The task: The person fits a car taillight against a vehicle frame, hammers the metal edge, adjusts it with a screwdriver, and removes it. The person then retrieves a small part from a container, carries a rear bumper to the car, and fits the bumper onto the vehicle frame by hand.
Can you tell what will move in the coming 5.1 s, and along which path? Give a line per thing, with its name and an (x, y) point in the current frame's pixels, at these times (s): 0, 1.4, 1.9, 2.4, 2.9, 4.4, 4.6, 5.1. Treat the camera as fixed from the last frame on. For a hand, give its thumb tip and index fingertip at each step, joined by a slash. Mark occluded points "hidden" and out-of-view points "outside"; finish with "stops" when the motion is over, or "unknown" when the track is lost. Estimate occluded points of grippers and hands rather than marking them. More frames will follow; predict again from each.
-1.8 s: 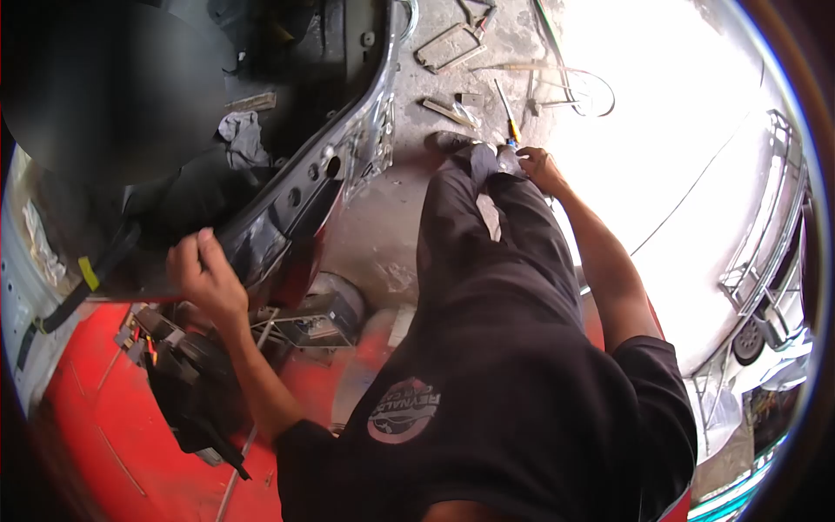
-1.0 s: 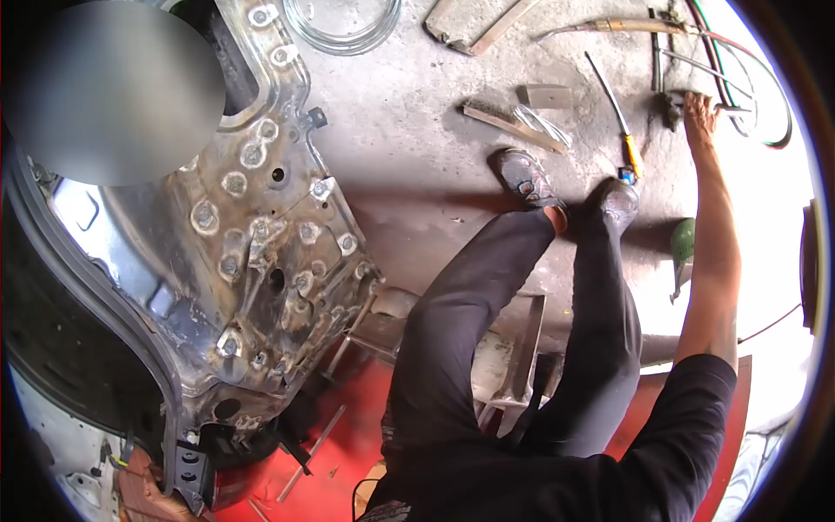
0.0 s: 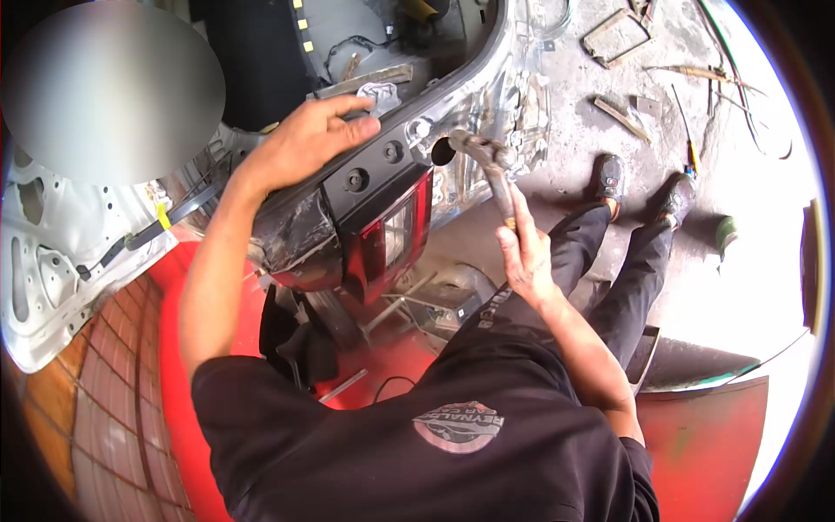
ball-peen hammer: (500, 187) (486, 175) (492, 175) (491, 177) (484, 176) (475, 165) (521, 198) (508, 188)
left hand: (375, 123)/(372, 111) (414, 104)/(404, 121) (415, 103)/(400, 121) (413, 105)/(403, 120) stops
right hand: (498, 229)/(514, 186) (488, 214)/(504, 175) (489, 215)/(511, 176) (491, 217)/(509, 177) (485, 217)/(505, 176) (480, 203)/(494, 163) (500, 234)/(522, 196) (493, 224)/(518, 186)

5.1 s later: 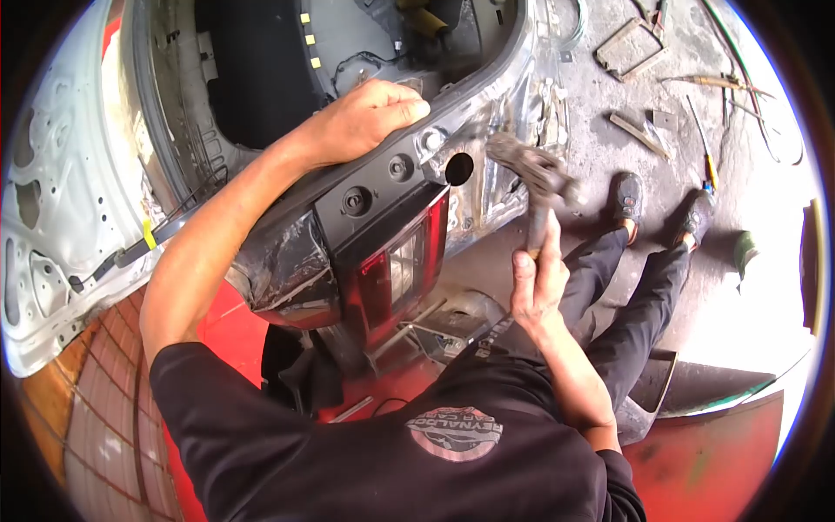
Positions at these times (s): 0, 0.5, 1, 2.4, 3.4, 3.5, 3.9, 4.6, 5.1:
ball-peen hammer: (538, 211) (567, 222) (482, 186) (574, 189) (661, 232) (676, 224) (730, 163) stops
left hand: (424, 109)/(418, 131) (425, 111)/(420, 131) (424, 111)/(416, 132) (434, 132)/(410, 136) (456, 131)/(431, 117) (447, 132)/(422, 117) (460, 121)/(422, 120) (218, 256)/(214, 224) (221, 261)/(220, 228)
right hand: (516, 254)/(545, 209) (517, 252)/(548, 211) (482, 238)/(500, 191) (559, 233)/(577, 206) (653, 259)/(660, 242) (667, 246)/(672, 231) (727, 196)/(722, 182) (510, 161)/(506, 148) (455, 160)/(446, 142)

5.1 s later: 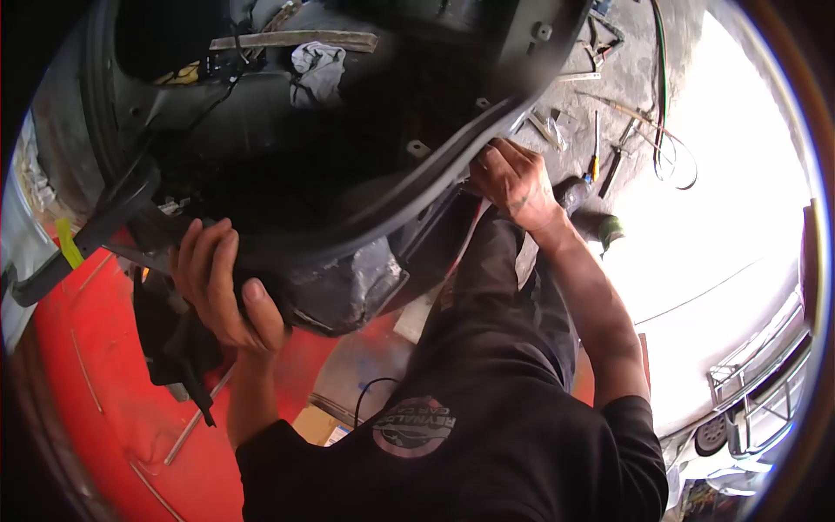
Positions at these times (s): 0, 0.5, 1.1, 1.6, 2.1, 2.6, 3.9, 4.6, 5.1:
left hand: (249, 281)/(228, 229) (247, 285)/(228, 233) (265, 286)/(240, 227) (262, 289)/(237, 230) (267, 286)/(244, 230) (265, 283)/(247, 233) (261, 289)/(237, 231) (255, 289)/(231, 231) (221, 224)/(203, 195)
right hand: (475, 169)/(480, 157) (481, 165)/(476, 150) (475, 170)/(471, 164) (469, 169)/(478, 158) (469, 175)/(467, 167) (469, 161)/(470, 160) (478, 167)/(479, 154) (500, 170)/(499, 150) (596, 147)/(599, 147)

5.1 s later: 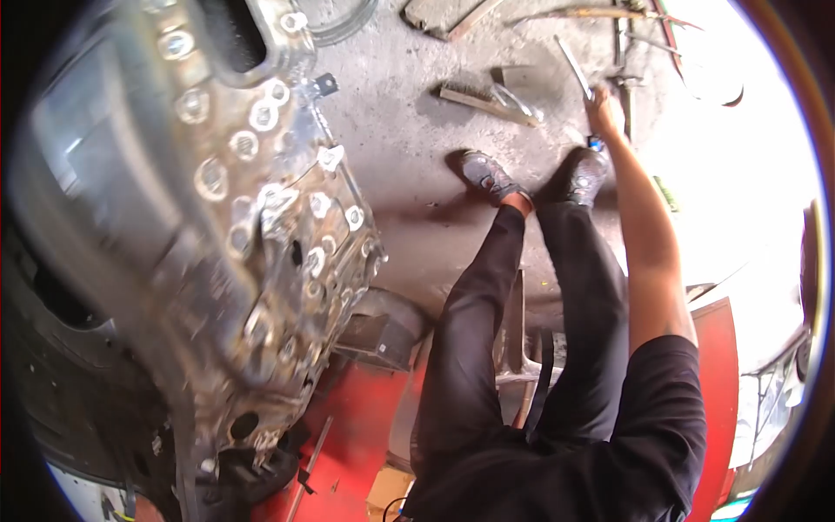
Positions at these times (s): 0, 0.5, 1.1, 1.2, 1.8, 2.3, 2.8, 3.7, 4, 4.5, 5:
long yellow-handled screwdriver: (587, 91) (565, 92) outside outside outside outside outside outside outside (324, 518) outside
left hand: (159, 515)/(147, 493) (154, 504)/(142, 485) outside outside/(175, 512) (202, 489)/(190, 469) (205, 481)/(191, 468) (202, 474)/(187, 463) (200, 478)/(193, 467) (203, 482)/(194, 465) (203, 479)/(191, 464) (203, 466)/(192, 456)
right hand: (584, 94)/(589, 91) (554, 98)/(554, 85) (327, 482)/(266, 485) (308, 481)/(248, 486) (277, 501)/(243, 486) (271, 495)/(250, 484) (270, 501)/(246, 488) (275, 518)/(253, 506) (280, 474)/(246, 468) (280, 465)/(236, 462) (271, 471)/(243, 463)

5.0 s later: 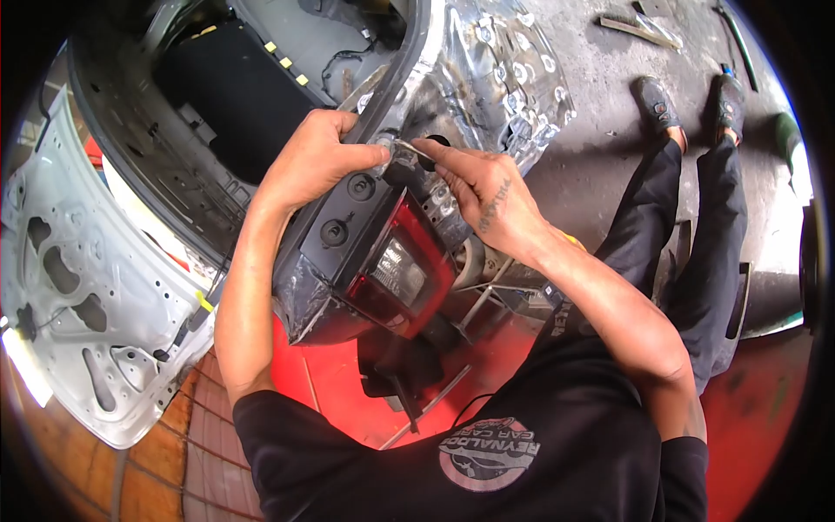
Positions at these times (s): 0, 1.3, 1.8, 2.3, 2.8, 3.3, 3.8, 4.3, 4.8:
long yellow-handled screwdriver: (502, 196) (518, 202) (598, 120) (588, 179) (584, 191) (549, 166) (575, 148) (568, 142) (532, 183)
left hand: (375, 153)/(364, 157) (367, 154)/(366, 155) (370, 152)/(355, 153) (373, 147)/(360, 151) (377, 150)/(371, 137) (370, 152)/(361, 155) (370, 149)/(355, 154) (369, 149)/(357, 153) (372, 152)/(369, 153)
right hand: (448, 172)/(425, 144) (448, 184)/(411, 149) (414, 160)/(418, 159) (423, 182)/(429, 177) (403, 194)/(406, 181) (454, 163)/(433, 139) (437, 165)/(423, 147) (444, 155)/(422, 134) (450, 167)/(418, 141)

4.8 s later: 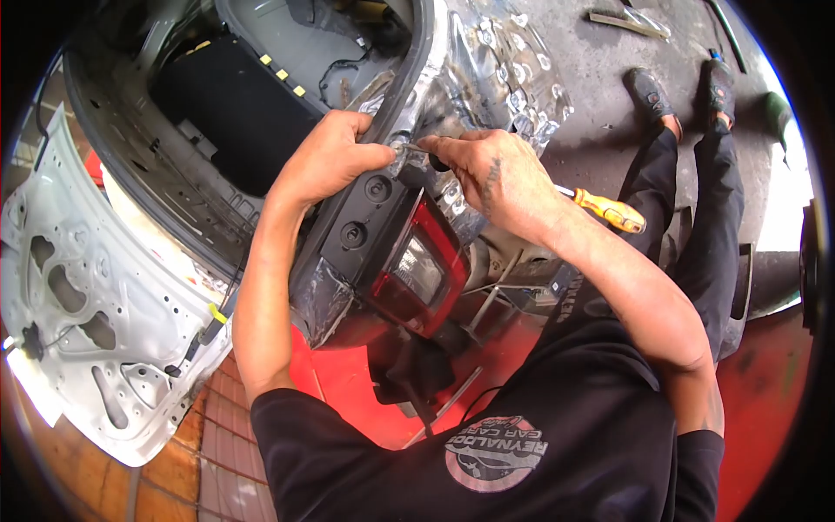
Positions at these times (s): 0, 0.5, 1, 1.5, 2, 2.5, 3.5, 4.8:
long yellow-handled screwdriver: (535, 180) (504, 221) (496, 218) (598, 183) (672, 179) (741, 80) hidden hidden
left hand: (385, 155)/(382, 156) (385, 151)/(378, 156) (387, 153)/(373, 160) (403, 147)/(384, 153) (401, 147)/(390, 134) (394, 128)/(367, 109) (294, 334)/(285, 308) (627, 320)/(625, 311)
right hand: (462, 166)/(430, 142) (453, 194)/(418, 147) (445, 189)/(420, 146) (566, 119)/(562, 109) (672, 166)/(666, 157) (742, 94)/(738, 75) (747, 160)/(741, 149) (738, 157)/(735, 140)

